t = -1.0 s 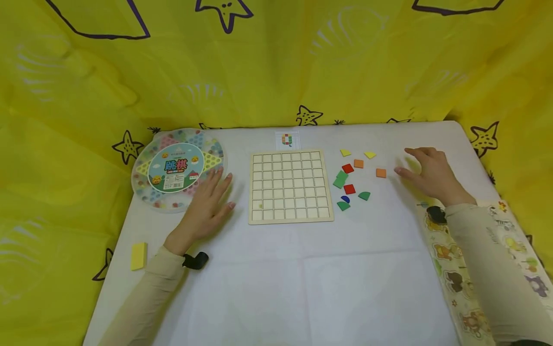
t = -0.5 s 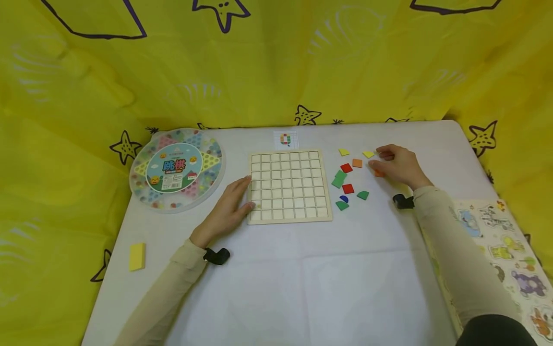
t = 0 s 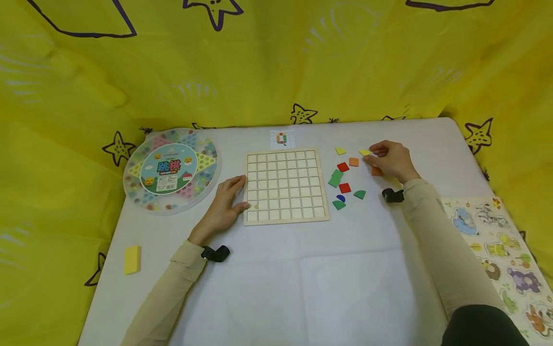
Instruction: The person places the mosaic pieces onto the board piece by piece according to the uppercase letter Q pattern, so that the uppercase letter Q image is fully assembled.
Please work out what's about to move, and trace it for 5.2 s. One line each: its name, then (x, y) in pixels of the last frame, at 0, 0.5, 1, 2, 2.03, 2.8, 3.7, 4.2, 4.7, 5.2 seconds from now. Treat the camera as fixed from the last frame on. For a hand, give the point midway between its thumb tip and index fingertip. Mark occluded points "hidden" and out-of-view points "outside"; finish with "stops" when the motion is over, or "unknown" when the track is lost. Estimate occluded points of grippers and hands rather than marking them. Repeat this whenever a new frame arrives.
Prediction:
yellow triangle mosaic piece: (365, 152) (365, 152) (367, 149) (329, 145) (327, 145) (288, 152) (272, 164) stops
right hand: (372, 154) (372, 154) (374, 150) (336, 145) (334, 145) (294, 152) (278, 163) stops

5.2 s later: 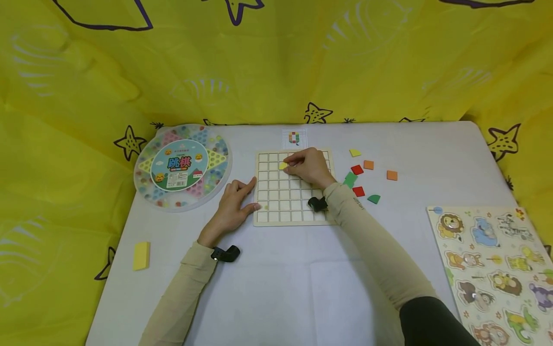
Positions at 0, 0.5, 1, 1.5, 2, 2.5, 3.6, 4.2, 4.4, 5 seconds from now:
red square mosaic piece: (357, 170) (357, 170) (357, 170) (357, 170) (357, 170) (357, 169) (359, 166) (349, 160) (342, 159) (326, 155)
right hand: (289, 166) (288, 165) (294, 163) (322, 157) (355, 162) (362, 169) (364, 163) (352, 160) (346, 159) (331, 155)

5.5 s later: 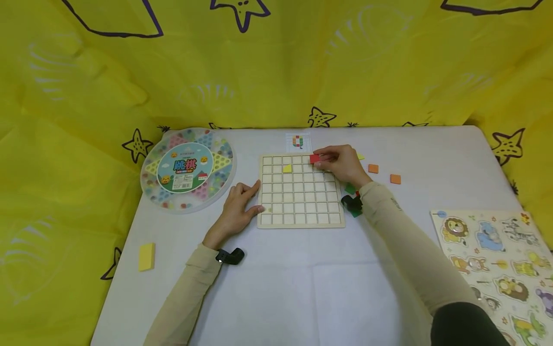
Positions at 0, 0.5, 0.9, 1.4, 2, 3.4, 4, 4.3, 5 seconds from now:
red square mosaic piece: (314, 159) (302, 162) (299, 165) stops
right hand: (319, 159) (306, 163) (304, 165) (302, 168) (303, 168) (316, 159) (351, 153) (360, 152) (361, 156)

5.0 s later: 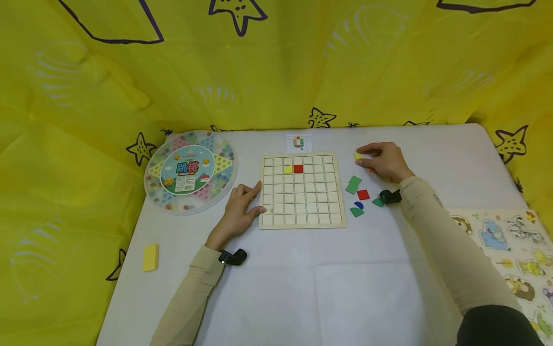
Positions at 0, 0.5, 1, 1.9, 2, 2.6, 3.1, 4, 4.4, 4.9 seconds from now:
yellow triangle mosaic piece: (358, 156) (358, 157) (358, 160) (356, 147) (354, 148) (332, 149) (318, 153) (309, 166) stops
right hand: (362, 156) (362, 156) (362, 160) (359, 149) (357, 148) (336, 148) (321, 153) (314, 167) stops

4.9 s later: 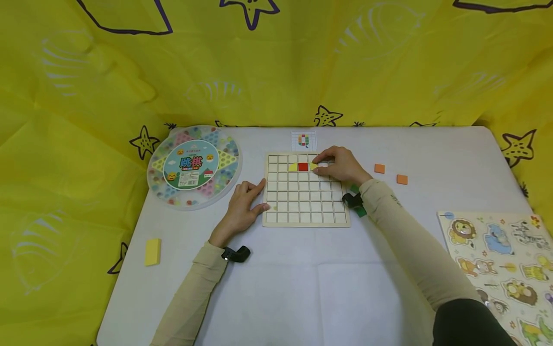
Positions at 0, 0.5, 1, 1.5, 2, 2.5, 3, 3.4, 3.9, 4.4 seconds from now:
green square mosaic piece: (360, 181) (360, 181) (360, 181) (360, 181) (360, 181) (360, 181) (360, 181) (361, 180) (357, 170) (348, 165)
right hand: (319, 167) (318, 167) (318, 166) (319, 165) (343, 166) (361, 178) (364, 181) (366, 181) (360, 169) (352, 166)

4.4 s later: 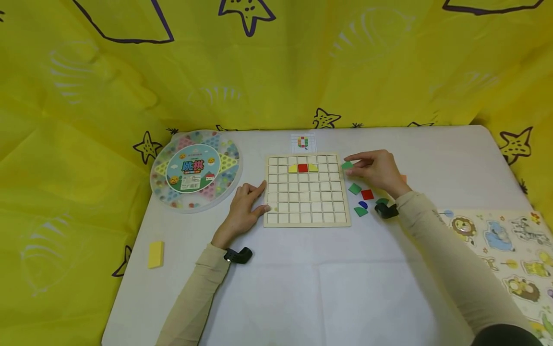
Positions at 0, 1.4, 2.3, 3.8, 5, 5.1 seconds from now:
green square mosaic piece: (347, 165) (316, 172) (314, 175) stops
right hand: (351, 167) (321, 173) (319, 176) (331, 171) (377, 171) (374, 172)

